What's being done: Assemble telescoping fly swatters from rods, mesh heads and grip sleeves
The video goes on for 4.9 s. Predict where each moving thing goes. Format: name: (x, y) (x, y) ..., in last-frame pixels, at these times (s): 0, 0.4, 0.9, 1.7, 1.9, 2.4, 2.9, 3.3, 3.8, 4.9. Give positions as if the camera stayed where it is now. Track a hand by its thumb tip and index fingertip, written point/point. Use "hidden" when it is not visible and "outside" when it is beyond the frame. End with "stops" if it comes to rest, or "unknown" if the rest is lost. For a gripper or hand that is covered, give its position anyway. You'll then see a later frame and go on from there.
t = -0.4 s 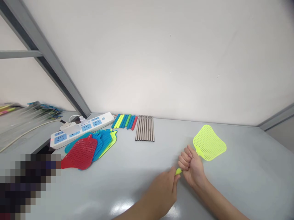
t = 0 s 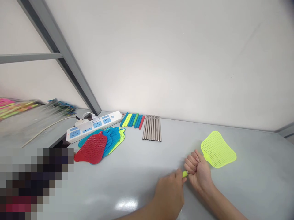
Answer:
neon yellow telescoping fly swatter: (201, 163) (200, 162) (199, 158) (203, 157) (204, 159) (202, 160) (201, 160) (198, 157) (181, 148) (160, 142)
left hand: (182, 178)/(182, 181) (183, 175)/(181, 180) (183, 172)/(180, 182) (177, 164)/(176, 173) (180, 169)/(178, 179) (188, 175)/(185, 194) (186, 174)/(184, 191) (188, 172)/(190, 184) (181, 162)/(185, 160) (159, 141)/(162, 143)
right hand: (195, 149)/(199, 163) (197, 148)/(198, 161) (195, 146)/(196, 158) (200, 144)/(198, 158) (202, 146)/(201, 161) (199, 147)/(201, 164) (197, 150)/(198, 166) (194, 146)/(195, 161) (189, 145)/(180, 142) (197, 143)/(191, 139)

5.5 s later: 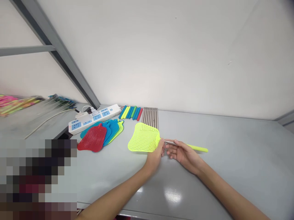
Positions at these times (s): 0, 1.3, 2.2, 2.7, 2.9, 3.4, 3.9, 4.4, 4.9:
neon yellow telescoping fly swatter: (165, 142) (168, 147) (164, 138) (164, 138) (165, 138) (158, 146) (160, 145) (155, 142) (145, 147)
left hand: (164, 138)/(164, 150) (169, 142)/(168, 155) (158, 133)/(153, 146) (156, 133)/(156, 146) (157, 134)/(157, 146) (169, 142)/(168, 157) (169, 140)/(161, 151) (165, 136)/(158, 149) (171, 142)/(168, 158)
right hand: (176, 140)/(167, 141) (171, 145)/(175, 150) (183, 137)/(188, 143) (182, 137)/(188, 143) (182, 137)/(186, 143) (174, 146)/(178, 150) (177, 144)/(184, 148) (182, 139)/(188, 144) (175, 146)/(179, 150)

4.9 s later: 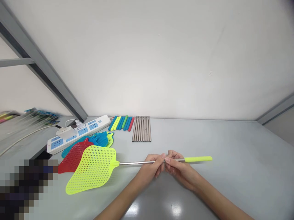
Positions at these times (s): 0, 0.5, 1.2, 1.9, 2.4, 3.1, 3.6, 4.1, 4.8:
neon yellow telescoping fly swatter: (137, 163) (139, 160) (134, 154) (129, 158) (129, 146) (129, 146) (126, 154) (127, 150) (122, 151)
left hand: (164, 154)/(162, 173) (165, 153)/(158, 167) (157, 146)/(151, 162) (165, 151)/(156, 164) (152, 142)/(144, 154) (151, 141)/(143, 154) (153, 145)/(147, 158) (152, 144)/(146, 160) (150, 144)/(143, 159)
right hand: (168, 159)/(173, 163) (168, 157)/(176, 162) (173, 150)/(179, 156) (168, 155)/(175, 162) (177, 145)/(186, 152) (180, 144)/(189, 151) (180, 144)/(186, 151) (178, 145)/(185, 153) (182, 141)/(181, 147)

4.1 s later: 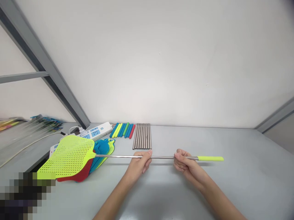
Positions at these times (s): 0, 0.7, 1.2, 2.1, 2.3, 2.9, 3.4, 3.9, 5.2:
neon yellow telescoping fly swatter: (129, 157) (124, 159) (110, 167) (108, 166) (107, 162) (103, 172) (108, 172) (108, 173) (114, 166)
left hand: (153, 152)/(147, 168) (151, 151)/(145, 167) (162, 159)/(157, 176) (162, 158)/(154, 172) (159, 155)/(151, 169) (161, 157)/(159, 178) (164, 160)/(163, 178) (166, 163)/(160, 180) (164, 159)/(155, 171)
right hand: (178, 153)/(185, 161) (182, 149)/(181, 155) (170, 162)/(174, 168) (173, 161)/(181, 167) (175, 158)/(183, 165) (175, 156)/(176, 168) (171, 162)/(174, 177) (171, 163)/(177, 182) (174, 160)/(185, 171)

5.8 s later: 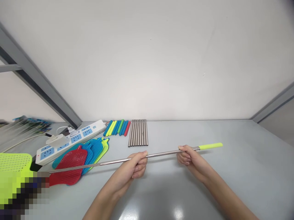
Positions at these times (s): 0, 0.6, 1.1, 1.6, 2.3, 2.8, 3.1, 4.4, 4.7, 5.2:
neon yellow telescoping fly swatter: (99, 164) (104, 172) (104, 168) (103, 165) (102, 170) (101, 170) (102, 174) (111, 155) (110, 159) (111, 156)
left hand: (148, 152)/(138, 165) (151, 153)/(146, 167) (154, 153)/(145, 167) (151, 151)/(142, 164) (152, 151)/(145, 165) (155, 151)/(147, 166) (159, 154)/(155, 171) (161, 145)/(154, 161) (181, 146)/(177, 160) (180, 146)/(173, 156)
right hand: (180, 147)/(192, 158) (180, 146)/(190, 157) (177, 149)/(187, 160) (181, 146)/(192, 156) (183, 144)/(191, 156) (182, 147)/(188, 159) (177, 148)/(185, 161) (188, 142)/(194, 155) (186, 143)/(190, 156) (188, 142)/(195, 154)

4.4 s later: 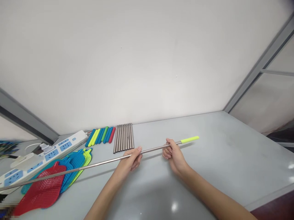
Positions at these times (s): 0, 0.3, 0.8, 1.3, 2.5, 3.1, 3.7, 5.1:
neon yellow telescoping fly swatter: (90, 166) (89, 171) (90, 167) (91, 172) (140, 140) (136, 144) (138, 144) (140, 156)
left hand: (142, 147)/(137, 163) (161, 145)/(159, 158) (160, 144)/(154, 155) (155, 147)/(153, 161) (103, 144)/(107, 145) (104, 146)/(113, 147) (112, 147)/(118, 148) (95, 159)/(106, 149)
right hand: (168, 139)/(174, 151) (167, 141)/(171, 152) (169, 139)/(175, 149) (170, 138)/(176, 149) (176, 131)/(178, 137) (163, 140)/(155, 141) (161, 142)/(155, 136) (158, 146)/(161, 163)

